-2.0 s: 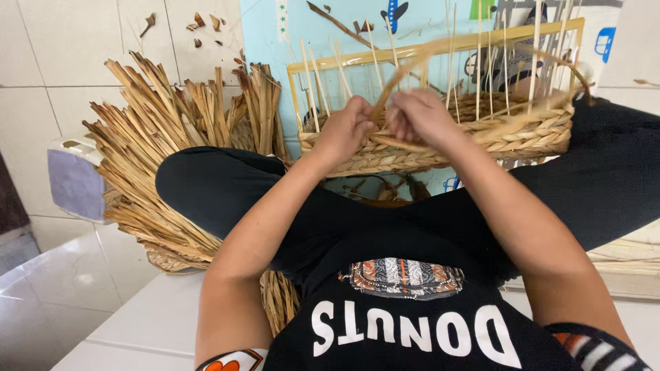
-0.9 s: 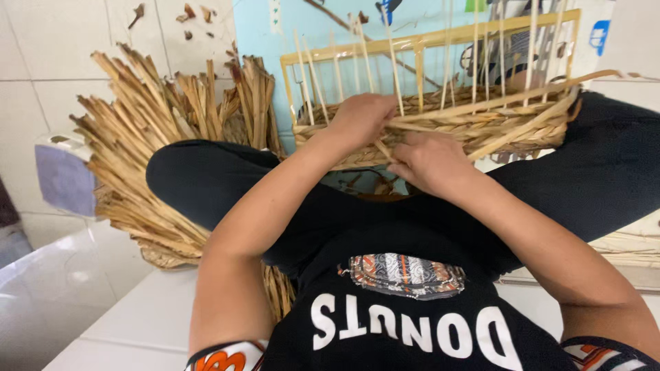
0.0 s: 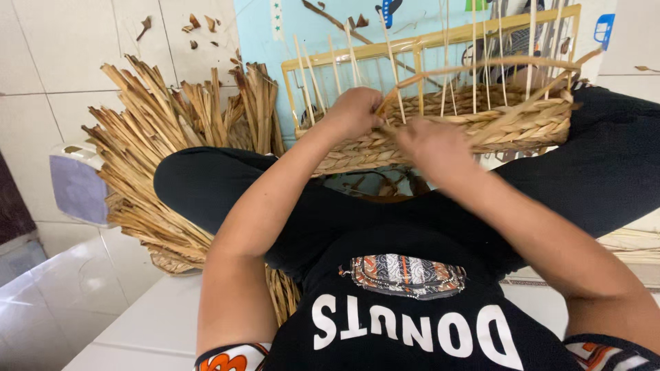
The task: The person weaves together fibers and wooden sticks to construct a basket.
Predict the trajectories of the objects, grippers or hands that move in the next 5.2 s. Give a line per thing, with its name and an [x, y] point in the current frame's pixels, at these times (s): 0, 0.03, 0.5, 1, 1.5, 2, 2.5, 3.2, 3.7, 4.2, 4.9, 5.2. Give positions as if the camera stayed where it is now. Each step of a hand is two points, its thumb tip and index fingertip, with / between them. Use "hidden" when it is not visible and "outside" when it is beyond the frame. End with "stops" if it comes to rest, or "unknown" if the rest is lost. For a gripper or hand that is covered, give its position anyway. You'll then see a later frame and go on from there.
dried fiber strand: [485, 64] [481, 60] [482, 74] [514, 87] [516, 113] [502, 115] [475, 59] [472, 143] [482, 63] [501, 58] [516, 84] [511, 69]
left hand: [380, 125]/[378, 120] [381, 123]/[378, 118] [384, 129]/[384, 126] [384, 125]/[384, 120] [393, 123]/[397, 116] [392, 124]/[393, 119] [399, 121]/[394, 115] [399, 117]/[398, 115] [401, 118]/[396, 118] [402, 113]/[395, 117] [407, 117]/[401, 107] [411, 116]/[404, 110]
right hand: [409, 147]/[408, 141] [407, 155]/[405, 149] [389, 127]/[383, 129] [438, 105]/[427, 91] [423, 130]/[424, 121] [419, 167]/[417, 163] [453, 102]/[460, 93] [432, 115]/[419, 119] [463, 81]/[499, 35] [423, 115]/[421, 112] [433, 122]/[442, 119] [423, 119]/[433, 109]

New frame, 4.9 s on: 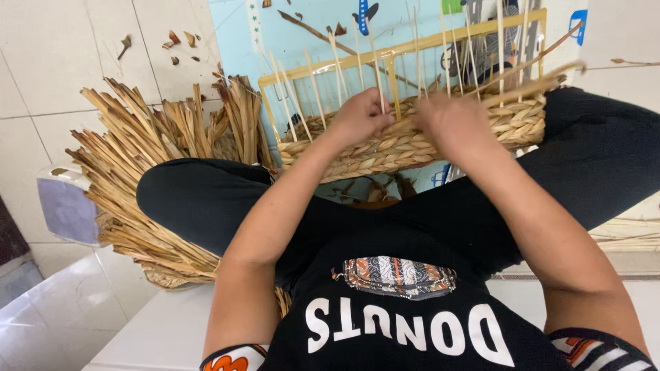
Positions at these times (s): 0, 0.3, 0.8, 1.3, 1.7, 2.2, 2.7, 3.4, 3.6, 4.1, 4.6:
woven basket with stick frame: [408, 106] [408, 106] [403, 108] [405, 110] [392, 104] [381, 117] [383, 107] [378, 112] stops
dried fiber strand: [495, 80] [488, 66] [448, 43] [394, 35] [357, 54] [350, 55] [389, 79] [475, 121] [464, 113] [489, 102] [451, 90]
left hand: [392, 120]/[386, 110] [396, 118]/[389, 113] [389, 117]/[387, 110] [395, 123]/[387, 127] [380, 104]/[375, 110] [366, 128]/[362, 131] [366, 123]/[363, 117] [375, 120]/[380, 119] [379, 123]/[381, 119] [387, 128]/[385, 123] [388, 129]/[382, 125]
right hand: [417, 123]/[426, 119] [407, 120]/[416, 110] [399, 86]/[399, 81] [396, 95]/[399, 86] [489, 113]/[489, 107] [437, 130]/[444, 126] [447, 103]/[453, 102] [499, 104]/[488, 115] [513, 86]/[507, 90] [430, 107]/[429, 96] [395, 150]/[395, 144]

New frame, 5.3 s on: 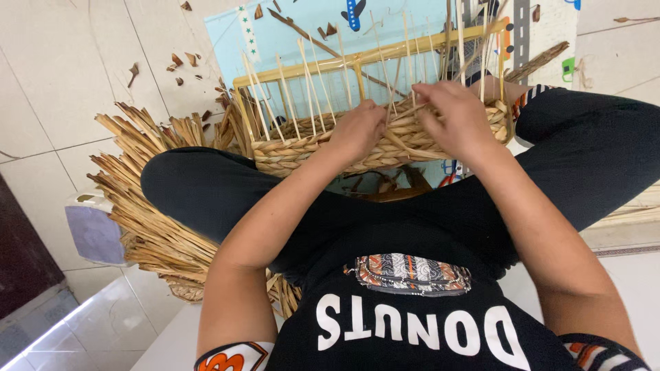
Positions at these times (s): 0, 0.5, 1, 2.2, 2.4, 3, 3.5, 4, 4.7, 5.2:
dried fiber strand: [445, 72] [487, 111] [464, 82] [497, 104] [506, 109] [471, 70] [431, 46] [478, 78] [506, 93] [473, 80]
left hand: [387, 125]/[383, 127] [384, 118]/[388, 106] [397, 119]/[392, 121] [398, 120]/[393, 122] [395, 115]/[399, 105] [411, 119]/[407, 118] [408, 121]/[411, 118] [408, 119]/[408, 123] [420, 123]/[420, 121] [427, 120]/[420, 127]
right hand: [416, 114]/[407, 99] [489, 120]/[511, 112] [457, 94]/[477, 87] [431, 121]/[433, 107] [436, 125]/[440, 121] [440, 110]/[442, 109] [432, 114]/[422, 124] [479, 93]/[484, 69] [450, 128]/[456, 118] [437, 117]/[432, 111]

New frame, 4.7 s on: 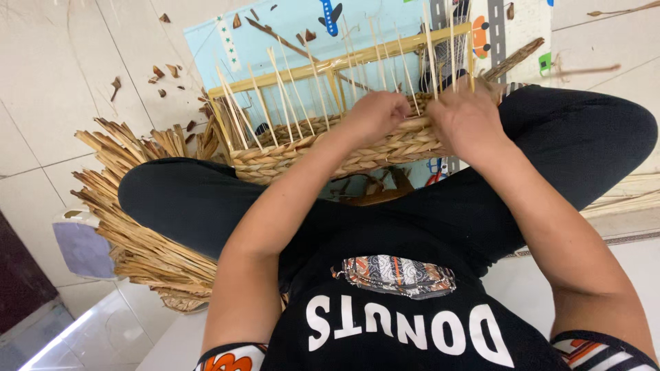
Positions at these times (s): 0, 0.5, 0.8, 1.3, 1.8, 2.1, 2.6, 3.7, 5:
woven basket with stick frame: [351, 109] [354, 110] [352, 109] [352, 103] [380, 97] [373, 91] [363, 102] [308, 143] [344, 121]
dried fiber strand: [485, 88] [452, 76] [459, 80] [482, 85] hidden hidden hidden hidden hidden
dried fiber strand: hidden hidden hidden hidden hidden hidden hidden [252, 144] [526, 120]
left hand: [403, 120]/[403, 118] [409, 117]/[403, 124] [404, 116]/[401, 115] [409, 109]/[405, 118] [210, 93]/[215, 91] [135, 199]/[140, 198] [156, 204]/[158, 207] [296, 140]/[294, 134] [406, 127]/[402, 134]
right hand: [432, 124]/[437, 114] [419, 114]/[414, 107] [425, 96]/[419, 110] [437, 105]/[440, 91] [469, 122]/[504, 118] [492, 93]/[502, 91] [450, 117]/[461, 114] [346, 123]/[331, 125] [420, 131]/[427, 130]

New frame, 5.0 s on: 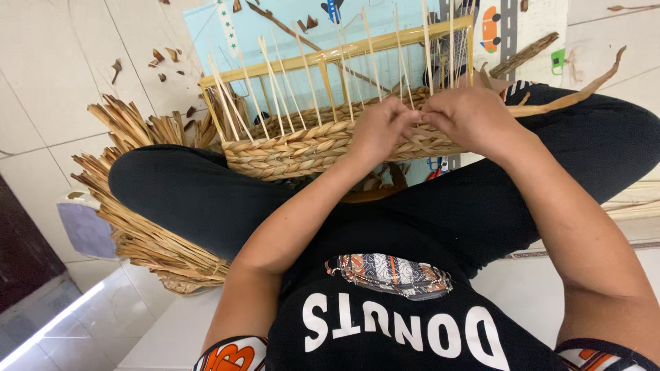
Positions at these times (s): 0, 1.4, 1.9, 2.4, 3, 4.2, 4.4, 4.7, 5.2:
dried fiber strand: [536, 109] [519, 94] [505, 153] [480, 160] [519, 113] [523, 106] [525, 101] [516, 100] [543, 60]
left hand: [411, 114]/[407, 122] [411, 118]/[415, 109] [416, 122]/[412, 122] [418, 110]/[414, 113] [425, 103]/[430, 97] [438, 109]/[431, 117] [436, 103]/[429, 109] [444, 100]/[442, 105] [445, 109]/[442, 102]
right hand: [426, 119]/[433, 118] [461, 121]/[470, 116] [424, 115]/[422, 108] [485, 90]/[500, 57] [456, 139]/[469, 127] [467, 114]/[464, 93] [462, 120]/[470, 109] [464, 136]/[472, 120] [538, 74]/[566, 43]

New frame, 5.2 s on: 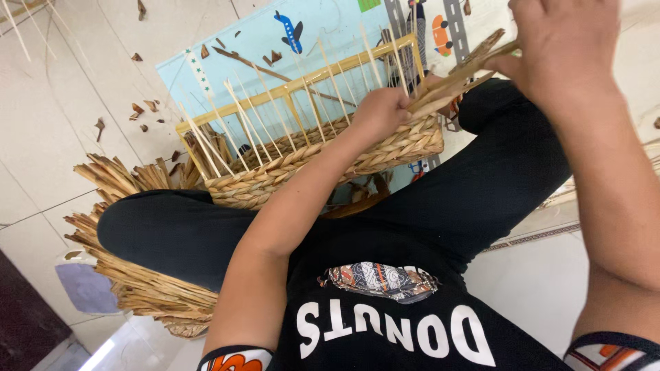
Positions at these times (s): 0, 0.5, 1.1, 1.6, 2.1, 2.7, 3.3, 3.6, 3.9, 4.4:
dried fiber strand: [485, 62] [493, 94] [556, 133] [551, 140] [494, 93] [444, 31] [438, 64] [439, 54] [503, 67] [479, 98]
left hand: [410, 118]/[405, 112] [410, 115]/[404, 119] [414, 112]/[412, 114] [415, 102]/[413, 93] [427, 106]/[420, 105] [419, 104]/[415, 103] [427, 104]/[425, 104] [425, 103]/[424, 104] [427, 101]/[426, 100] [424, 108]/[421, 98]
right hand: [479, 77]/[497, 46] [420, 99]/[416, 107] [443, 98]/[445, 80] [432, 124]/[444, 112] [469, 87]/[512, 58] [429, 81]/[430, 76] [459, 86]/[458, 83] [468, 62]/[472, 63] [565, 22]/[541, 34] [423, 142]/[423, 139]

